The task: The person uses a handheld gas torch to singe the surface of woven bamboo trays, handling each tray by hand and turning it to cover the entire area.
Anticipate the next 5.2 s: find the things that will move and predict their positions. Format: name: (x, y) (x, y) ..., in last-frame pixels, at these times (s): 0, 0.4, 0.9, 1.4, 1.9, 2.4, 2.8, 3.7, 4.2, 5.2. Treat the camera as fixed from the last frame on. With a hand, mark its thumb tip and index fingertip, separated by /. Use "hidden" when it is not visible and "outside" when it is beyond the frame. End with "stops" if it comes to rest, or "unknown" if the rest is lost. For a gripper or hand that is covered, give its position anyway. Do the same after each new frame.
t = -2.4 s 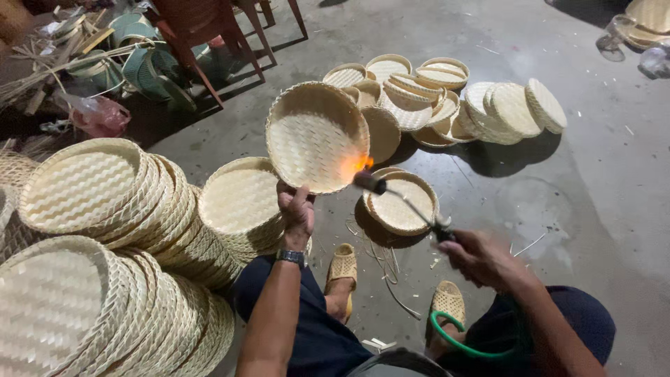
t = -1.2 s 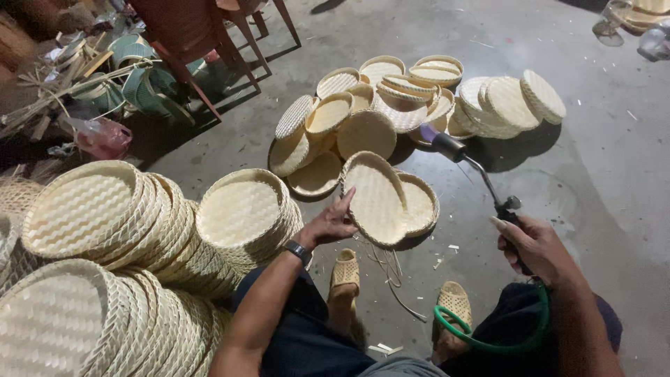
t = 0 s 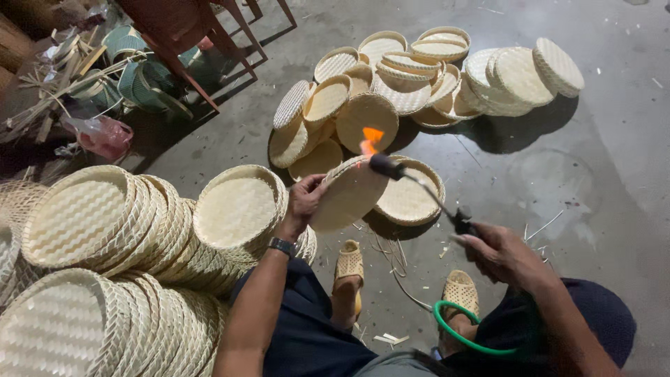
gas torch with green hose: (440, 202) (440, 202) (457, 193) (462, 196) (445, 211) (428, 203) (454, 179) (542, 168) (529, 169) (509, 157)
round woven bamboo tray: (349, 194) (341, 188) (339, 179) (328, 164) (315, 148) (331, 158) (334, 173) (394, 239) (394, 239) (404, 258)
left hand: (327, 183)/(329, 177) (300, 179)/(311, 173) (287, 173)/(295, 168) (268, 168)/(276, 161) (264, 172)/(276, 160) (281, 171)/(285, 161) (296, 171)/(301, 161) (365, 243)/(352, 232) (359, 246)/(358, 219) (389, 256)/(388, 258)
right hand: (458, 237)/(460, 250) (465, 235)/(472, 253) (478, 225)/(482, 245) (482, 228)/(490, 249) (470, 246)/(474, 262) (449, 236)/(452, 249) (476, 223)/(474, 237) (544, 198)/(542, 216) (534, 211)/(529, 227) (507, 189)/(508, 209)

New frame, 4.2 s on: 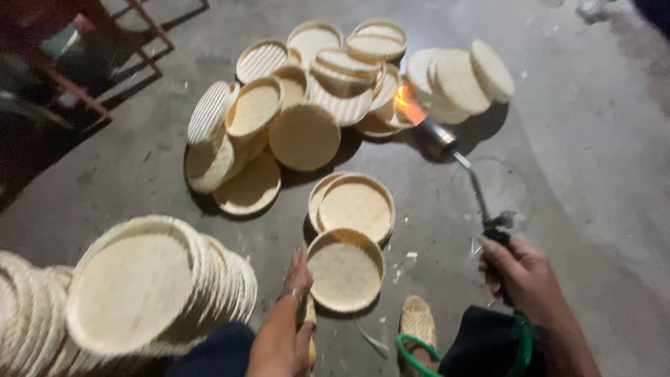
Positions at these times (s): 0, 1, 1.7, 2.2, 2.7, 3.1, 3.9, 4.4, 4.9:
gas torch with green hose: (481, 197) (461, 184) (406, 227) (387, 232) (378, 239) (387, 224) (373, 215) (381, 227) (353, 229)
round woven bamboo tray: (344, 270) (357, 288) (270, 183) (242, 170) (242, 170) (240, 175) (265, 195) (264, 196) (274, 198)
left hand: (307, 268)/(303, 238) (340, 280)/(339, 282) (210, 194)/(219, 186) (185, 196)/(197, 183) (185, 190)/(191, 186) (176, 198)/(184, 194) (218, 193)/(224, 188) (219, 193)/(225, 190) (233, 189)/(244, 189)
right hand: (488, 244)/(483, 258) (461, 219)/(461, 239) (430, 268)/(435, 283) (408, 278)/(413, 290) (404, 274)/(404, 279) (410, 265)/(413, 275) (401, 257)/(407, 271) (399, 256)/(402, 266) (383, 264)/(381, 269)

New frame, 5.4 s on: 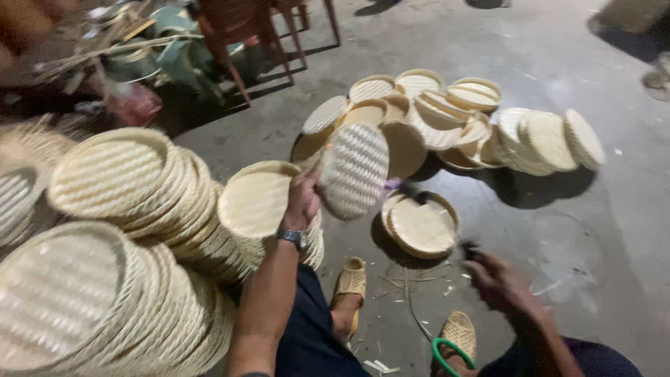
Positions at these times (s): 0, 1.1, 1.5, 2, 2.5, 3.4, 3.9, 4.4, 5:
gas torch with green hose: (450, 230) (523, 226) (529, 216) (542, 204) (552, 203) (525, 218) (522, 214) (519, 208) (447, 223)
round woven bamboo tray: (353, 171) (266, 195) (268, 197) (260, 197) stops
round woven bamboo tray: (423, 223) (423, 223) (423, 223) (423, 223) (423, 223) (419, 225) (419, 232) (409, 190) (357, 120)
left hand: (316, 167)/(325, 162) (275, 220)/(266, 213) (238, 229)/(224, 219) (261, 199)/(237, 180) (392, 239)/(388, 238) (380, 237)/(370, 235) (386, 238)/(377, 233) (379, 213)/(377, 212) (325, 154)/(323, 151)
right hand: (467, 264)/(462, 267) (533, 260)/(538, 281) (538, 253)/(541, 271) (544, 241)/(546, 258) (547, 240)/(542, 253) (521, 253)/(518, 264) (517, 249)/(520, 265) (511, 240)/(513, 238) (456, 262)/(452, 261)

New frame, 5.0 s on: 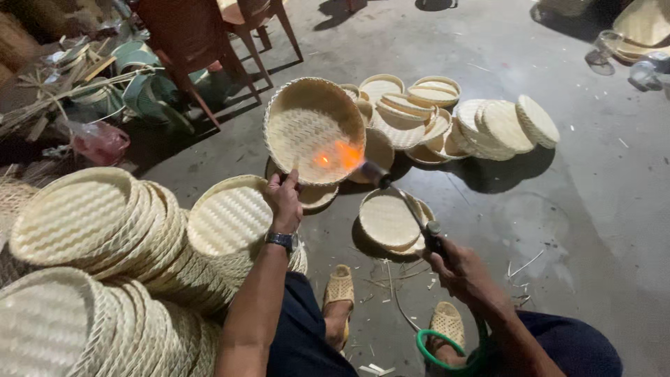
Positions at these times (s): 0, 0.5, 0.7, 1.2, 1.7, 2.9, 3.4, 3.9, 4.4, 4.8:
gas torch with green hose: (418, 218) (413, 214) (414, 219) (421, 214) (429, 210) (429, 202) (421, 179) (468, 185) (464, 193) (447, 193)
round woven bamboo tray: (315, 132) (304, 142) (305, 146) (310, 157) (317, 172) (334, 186) (342, 178) (392, 204) (408, 261) (377, 214)
left hand: (294, 168)/(291, 166) (281, 179)/(280, 174) (275, 178)/(275, 172) (276, 177)/(276, 174) (280, 178)/(278, 174) (297, 183)/(293, 174) (301, 193)/(300, 188) (366, 246)/(365, 240) (349, 222)/(359, 216) (333, 215)/(336, 211)
right hand: (431, 254)/(428, 254) (429, 249)/(426, 248) (430, 251)/(431, 254) (439, 237)/(442, 250) (443, 237)/(448, 243) (440, 231)/(446, 237) (429, 216)/(425, 215) (442, 221)/(451, 226) (467, 243)/(467, 231) (463, 231)/(455, 234)

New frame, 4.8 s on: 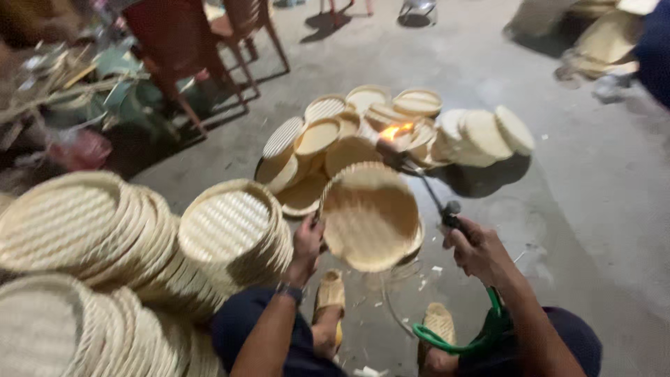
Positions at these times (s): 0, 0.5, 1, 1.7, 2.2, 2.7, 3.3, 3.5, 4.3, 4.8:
gas torch with green hose: (435, 196) (395, 238) (403, 230) (411, 219) (415, 219) (412, 228) (420, 206) (422, 226) (456, 196) (444, 229)
round woven bamboo tray: (368, 217) (308, 167) (297, 168) (302, 167) (308, 176) (308, 186) (316, 196) (318, 196) (355, 236) (333, 234)
left hand: (324, 220)/(327, 216) (277, 207)/(277, 203) (270, 210)/(262, 200) (269, 203)/(263, 194) (266, 192)/(270, 190) (266, 187)/(267, 181) (273, 190)/(272, 181) (274, 188)/(273, 178) (336, 242)/(340, 231) (320, 217)/(323, 219)
right hand: (452, 231)/(444, 235) (422, 274)/(416, 265) (425, 260)/(422, 257) (430, 247)/(426, 245) (438, 248)/(434, 244) (439, 254)/(449, 270) (443, 232)/(437, 234) (442, 251)/(439, 255) (469, 229)/(472, 244) (457, 259)/(453, 259)

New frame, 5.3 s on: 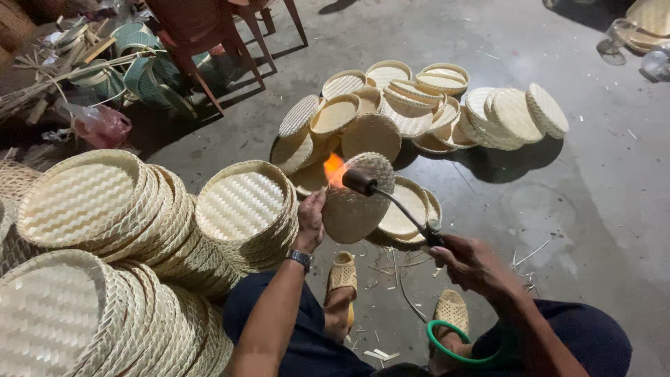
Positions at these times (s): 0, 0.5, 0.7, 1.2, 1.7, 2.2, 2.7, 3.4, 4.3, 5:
gas torch with green hose: (412, 219) (414, 209) (407, 214) (404, 232) (426, 227) (427, 220) (424, 227) (433, 207) (438, 177) (416, 217)
round woven bamboo tray: (358, 198) (357, 189) (358, 188) (334, 167) (322, 160) (317, 149) (318, 149) (324, 160) (334, 169) (338, 159)
left hand: (321, 189)/(331, 190) (318, 195)/(326, 185) (319, 200)/(325, 187) (299, 193)/(305, 179) (285, 193)/(289, 178) (274, 179)/(279, 166) (268, 166)/(277, 155) (273, 171)/(279, 160) (284, 166)/(292, 161) (301, 158)/(306, 153)
right hand: (439, 250)/(433, 253) (437, 243)/(434, 249) (429, 246)/(424, 250) (430, 265)/(431, 268) (447, 261)/(441, 259) (456, 263)/(447, 255) (450, 260)/(449, 264) (455, 238)/(451, 242) (458, 209)/(452, 221) (447, 247)/(443, 242)

